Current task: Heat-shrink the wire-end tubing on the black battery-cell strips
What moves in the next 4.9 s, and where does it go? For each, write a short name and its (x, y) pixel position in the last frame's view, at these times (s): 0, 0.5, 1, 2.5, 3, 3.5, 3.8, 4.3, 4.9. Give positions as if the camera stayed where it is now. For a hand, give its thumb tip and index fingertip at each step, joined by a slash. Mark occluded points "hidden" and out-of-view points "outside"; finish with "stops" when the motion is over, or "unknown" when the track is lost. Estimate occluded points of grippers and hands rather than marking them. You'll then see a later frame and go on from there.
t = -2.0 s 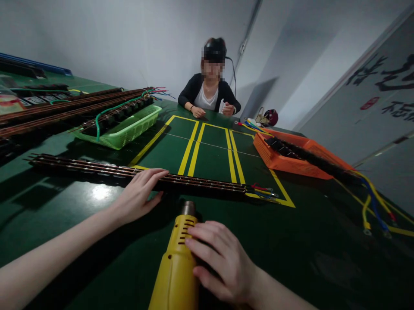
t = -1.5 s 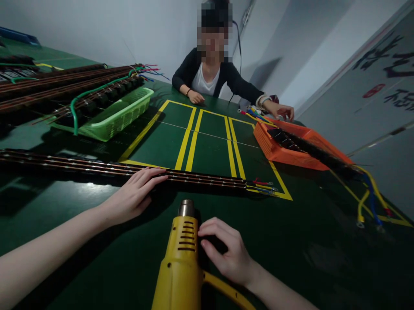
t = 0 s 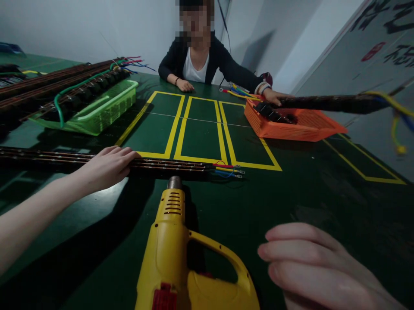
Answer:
yellow heat gun: (167, 251) (174, 257) (228, 254) (249, 243) (238, 247) (218, 247) (228, 245) (252, 240) (212, 246)
long black battery-cell strip with colored wires: (91, 163) (101, 166) (115, 169) (120, 168) (117, 169) (111, 168) (113, 168) stops
left hand: (130, 166)/(141, 160) (220, 180)/(228, 173) (226, 165)/(225, 165) (217, 173)/(221, 163) (214, 172)/(218, 169) (212, 174)/(220, 169) (211, 172)/(219, 169) (212, 172)/(220, 164) (212, 175)/(220, 164)

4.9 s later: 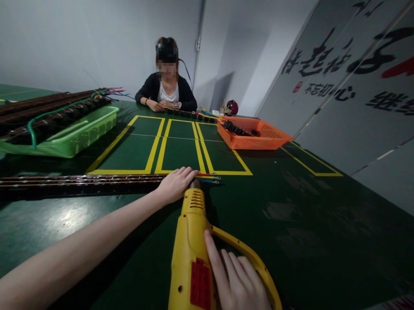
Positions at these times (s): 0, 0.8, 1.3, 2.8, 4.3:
yellow heat gun: (192, 248) (224, 246) (218, 245) (222, 247) (223, 239)
long black battery-cell strip with colored wires: (91, 184) (88, 184) (90, 184) (86, 185) (81, 186)
right hand: (226, 271)/(210, 235) (262, 277)/(244, 233) (250, 272)/(237, 240) (254, 271)/(243, 238) (255, 272)/(242, 232)

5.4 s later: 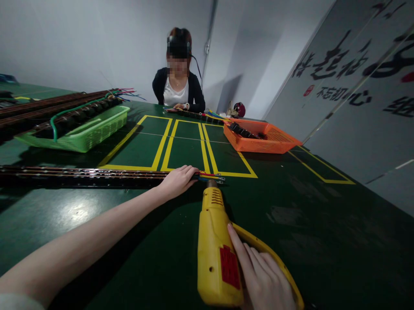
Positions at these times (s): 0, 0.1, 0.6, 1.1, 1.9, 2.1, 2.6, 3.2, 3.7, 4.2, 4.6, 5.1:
yellow heat gun: (216, 239) (222, 239) (219, 236) (199, 239) (221, 240) (223, 240) (204, 241) (210, 242) (219, 241) (202, 241) (195, 242) (211, 241)
left hand: (197, 180)/(198, 173) (196, 180)/(198, 173) (196, 179)/(196, 174) (199, 180)/(197, 173) (199, 176)/(197, 174) (200, 174)/(197, 175) (200, 171)/(194, 178) (195, 185)/(195, 175) (198, 181)/(195, 176) stops
right hand: (247, 273)/(235, 228) (253, 273)/(240, 227) (247, 274)/(238, 228) (227, 268)/(217, 228) (251, 274)/(238, 229) (252, 272)/(241, 229) (232, 270)/(222, 233) (241, 274)/(227, 229) (249, 272)/(236, 230) (231, 272)/(222, 231) (225, 271)/(213, 230) (241, 274)/(227, 229)

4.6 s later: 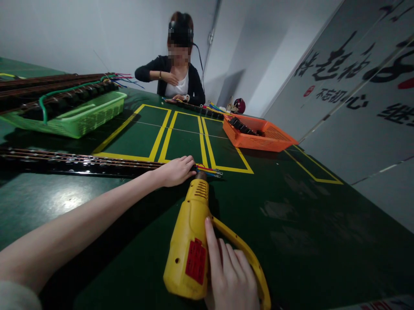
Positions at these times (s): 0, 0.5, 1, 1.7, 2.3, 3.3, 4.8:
yellow heat gun: (191, 232) (207, 231) (225, 226) (219, 230) (194, 230) (216, 230) (222, 232)
right hand: (219, 258)/(210, 221) (233, 262)/(223, 220) (243, 258)/(241, 215) (212, 293)/(236, 217) (176, 293)/(210, 218) (203, 298)/(235, 221) (212, 300)/(239, 223)

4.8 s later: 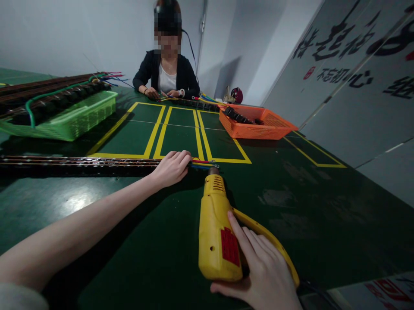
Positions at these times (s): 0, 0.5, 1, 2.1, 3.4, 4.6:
yellow heat gun: (217, 222) (189, 225) (190, 225) (220, 217) (185, 221) (204, 220)
long black battery-cell strip with colored wires: (89, 166) (88, 167) (82, 167) stops
right hand: (210, 287)/(234, 211) (174, 294)/(203, 213) (179, 292)/(203, 212) (247, 233)/(241, 235) (164, 290)/(201, 204) (180, 271)/(220, 209)

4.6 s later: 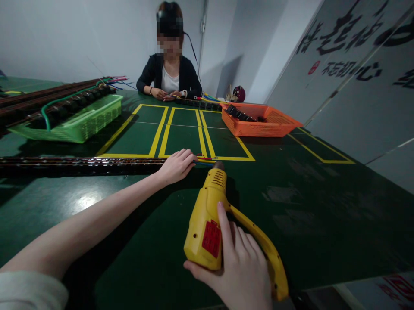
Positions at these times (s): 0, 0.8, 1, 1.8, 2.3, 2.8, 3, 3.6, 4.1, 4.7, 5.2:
yellow heat gun: (208, 214) (194, 220) (203, 217) (220, 211) (190, 219) (193, 219) (204, 218) (221, 214) (197, 216) (202, 217) (223, 209)
right hand: (186, 262)/(224, 204) (171, 292)/(204, 206) (186, 280)/(214, 203) (203, 256)/(235, 200) (167, 282)/(204, 204) (176, 288)/(205, 205) (190, 284)/(215, 203) (209, 262)/(233, 202) (178, 273)/(211, 203) (187, 279)/(215, 203) (213, 249)/(237, 197)

